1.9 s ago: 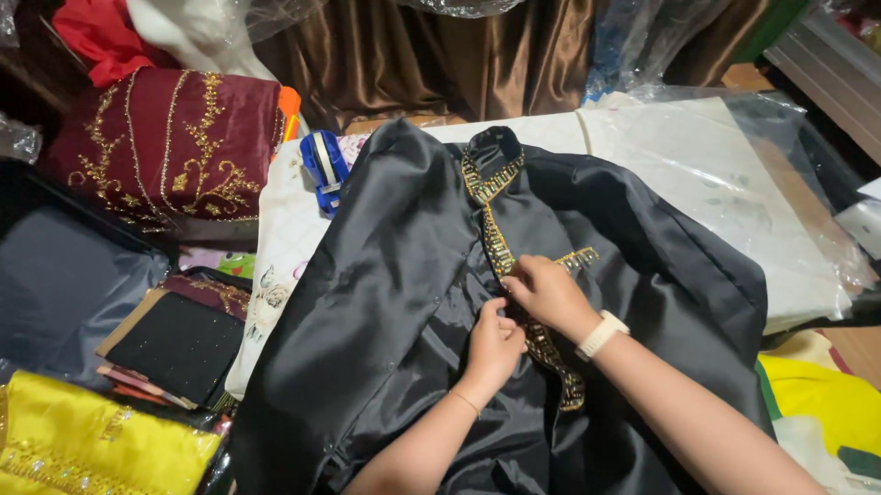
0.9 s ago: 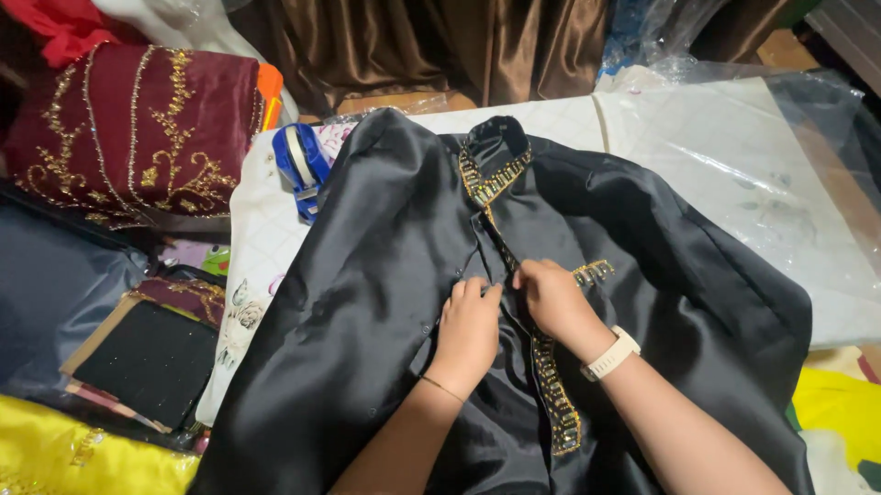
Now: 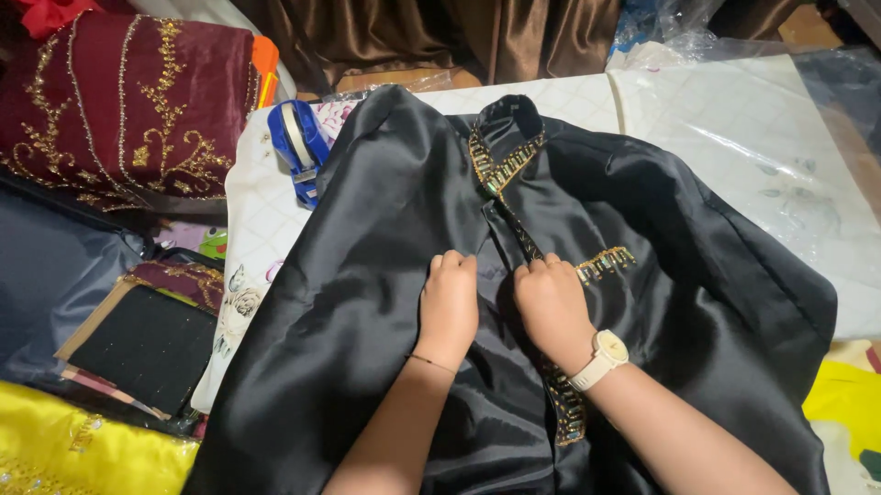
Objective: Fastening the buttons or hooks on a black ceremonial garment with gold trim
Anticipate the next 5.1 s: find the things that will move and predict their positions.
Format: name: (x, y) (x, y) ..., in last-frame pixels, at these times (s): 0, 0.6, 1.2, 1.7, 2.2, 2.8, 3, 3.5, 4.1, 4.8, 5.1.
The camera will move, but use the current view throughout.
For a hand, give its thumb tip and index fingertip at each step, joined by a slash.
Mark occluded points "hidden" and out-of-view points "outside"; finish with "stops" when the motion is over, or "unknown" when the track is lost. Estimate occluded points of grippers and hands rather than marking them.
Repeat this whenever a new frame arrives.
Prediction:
black satin jacket with gold trim: (518, 313) (515, 314) (502, 312) (509, 305) (512, 301) (520, 303) (520, 303) (516, 301) (514, 306) (527, 330) (526, 342)
left hand: (461, 279)/(470, 261) (451, 268)/(460, 271) (487, 257)/(481, 268) (486, 253)/(487, 257) (486, 249)/(489, 249) (498, 244)/(495, 245) (493, 243)/(492, 243) (498, 251)/(492, 232) (486, 256)/(481, 232) (529, 364)/(506, 302) (543, 408)/(541, 376)
right hand: (520, 284)/(526, 281) (531, 277)/(536, 271) (505, 267)/(503, 260) (502, 262)/(497, 255) (504, 257)/(499, 251) (501, 259)/(506, 254) (502, 255)/(504, 254) (507, 246)/(504, 246) (513, 308)/(509, 266) (584, 388)/(556, 334) (566, 394)/(535, 342)

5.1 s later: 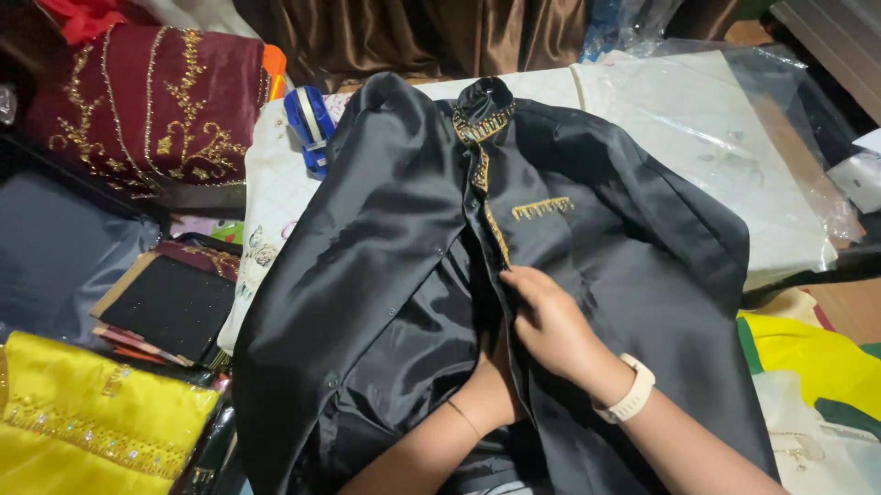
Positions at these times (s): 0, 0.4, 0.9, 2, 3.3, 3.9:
black satin jacket with gold trim: (498, 283) (500, 287) (504, 290) (508, 290) (522, 288) (508, 279)
left hand: (515, 345)/(512, 316) (365, 352)/(348, 313) (383, 339)/(379, 343) (419, 404)/(417, 386) (484, 274)/(478, 262) (473, 278)/(475, 268)
right hand: (530, 319)/(504, 278) (544, 334)/(519, 304) (528, 348)/(508, 297) (531, 354)/(515, 290) (535, 348)/(537, 309) (483, 287)/(488, 278)

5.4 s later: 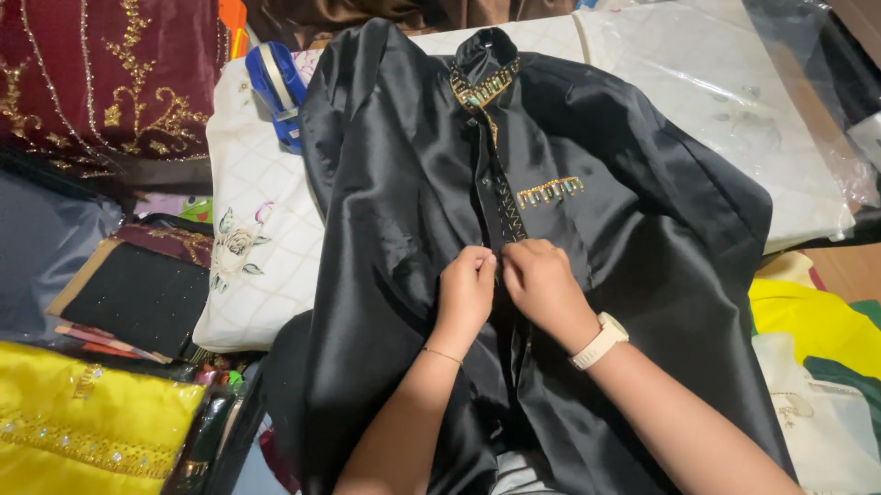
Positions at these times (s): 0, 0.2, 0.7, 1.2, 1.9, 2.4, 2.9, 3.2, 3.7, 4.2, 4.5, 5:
black satin jacket with gold trim: (515, 267) (517, 268) (519, 267) (519, 259) (510, 245) stops
left hand: (490, 259)/(491, 259) (476, 265)/(488, 262) (486, 251)/(483, 248) (491, 246)/(483, 248) (485, 236)/(484, 236) (481, 230)/(480, 229) (487, 227)/(482, 227) (480, 228)/(479, 227) (477, 226)/(476, 225) (477, 231)/(477, 230) (473, 230)/(472, 225) (476, 227)/(467, 219)
right hand: (505, 264)/(504, 255) (493, 264)/(504, 253) (514, 259)/(522, 255) (516, 238)/(518, 243) (494, 238)/(492, 238) stops

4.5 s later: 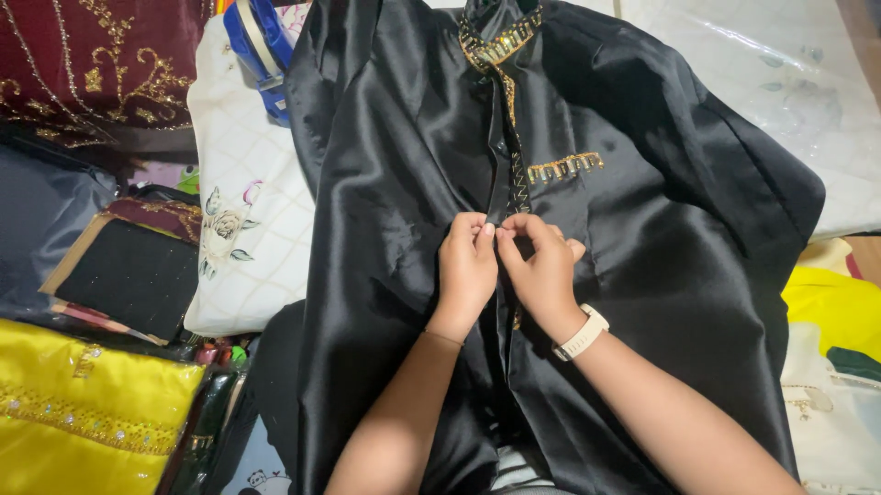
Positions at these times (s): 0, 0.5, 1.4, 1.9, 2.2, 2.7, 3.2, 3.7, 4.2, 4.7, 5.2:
black satin jacket with gold trim: (526, 247) (526, 247) (532, 253) (551, 281) (549, 286) (556, 305) (567, 331) (558, 300) (554, 282) (557, 282) (554, 273)
left hand: (486, 228)/(486, 221) (490, 223)/(480, 213) (491, 231)/(478, 214) (512, 330)/(506, 316) (540, 409)/(525, 419) (535, 412)/(524, 416) (525, 412)/(527, 402) (530, 424)/(533, 385) (513, 409)/(519, 383) (519, 326)/(518, 315) (510, 346)/(520, 325)
right hand: (497, 234)/(503, 229) (505, 233)/(505, 231) (522, 304)/(516, 264) (579, 409)/(558, 343) (577, 425)/(555, 395) outside outside (573, 417)/(567, 402) (552, 340)/(556, 323) (543, 365)/(527, 353) (537, 338)/(538, 330)

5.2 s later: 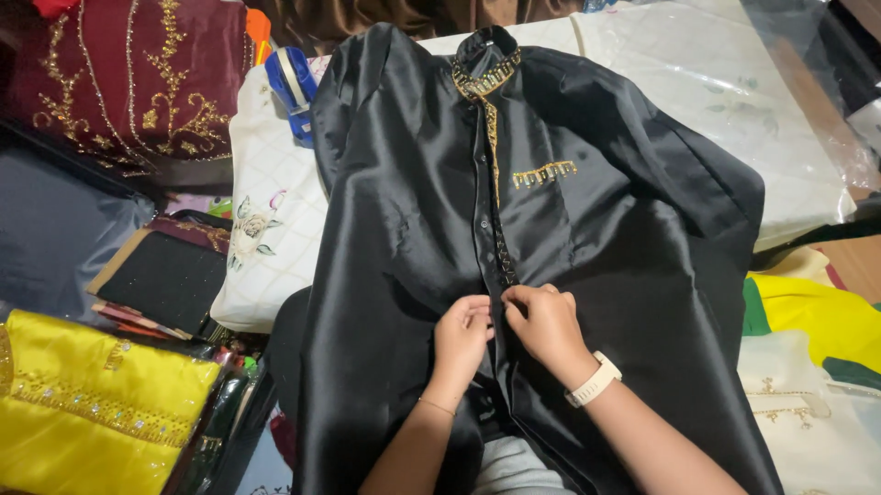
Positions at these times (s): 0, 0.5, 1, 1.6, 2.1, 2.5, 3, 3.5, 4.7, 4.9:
black satin jacket with gold trim: (518, 253) (516, 251) (514, 251) (514, 248) (512, 249) (511, 247) (509, 247) (507, 247) (508, 239) (506, 239)
left hand: (484, 319)/(492, 302) (471, 309)/(478, 296) (468, 284)/(465, 279) (483, 292)/(483, 287) (489, 296)/(489, 288) (488, 293)/(485, 287) (481, 293)/(485, 286) (483, 288)/(481, 286) (480, 283)/(469, 268) (474, 284)/(463, 269)
right hand: (504, 306)/(506, 301) (504, 304)/(503, 301) (508, 303)/(504, 298) (510, 287)/(500, 284) (502, 290)/(490, 284) (504, 291)/(493, 284) (490, 297)/(493, 295) (488, 298)/(492, 297) (498, 336)/(492, 308) (525, 377)/(506, 349)

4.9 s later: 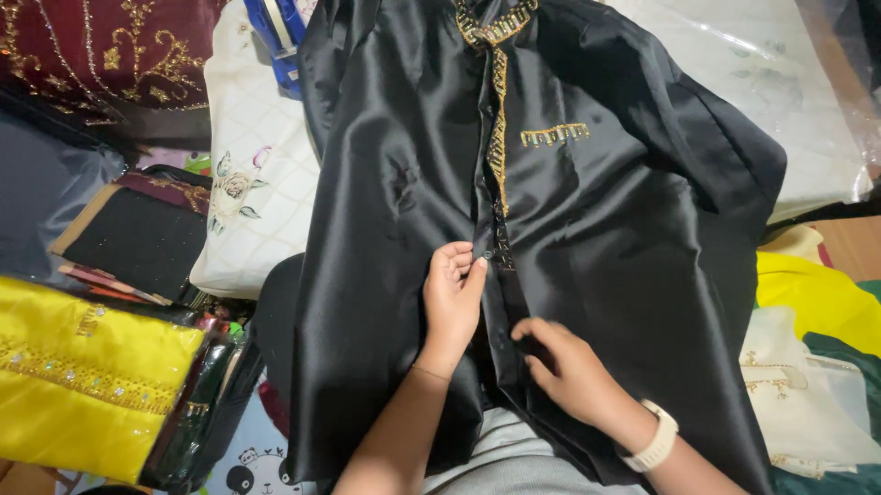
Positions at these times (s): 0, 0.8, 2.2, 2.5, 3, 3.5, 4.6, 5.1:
left hand: (483, 266)/(471, 249) (501, 355)/(509, 342) (467, 352)/(470, 343) (453, 331)/(456, 329) (487, 343)/(487, 335) (497, 349)/(498, 339) (501, 346)/(501, 338) (494, 343)/(492, 337)
right hand: (535, 366)/(515, 337) (551, 412)/(540, 379) (525, 366)/(522, 352) (531, 371)/(525, 359) (524, 349)/(514, 343) (515, 351)/(507, 343) stops

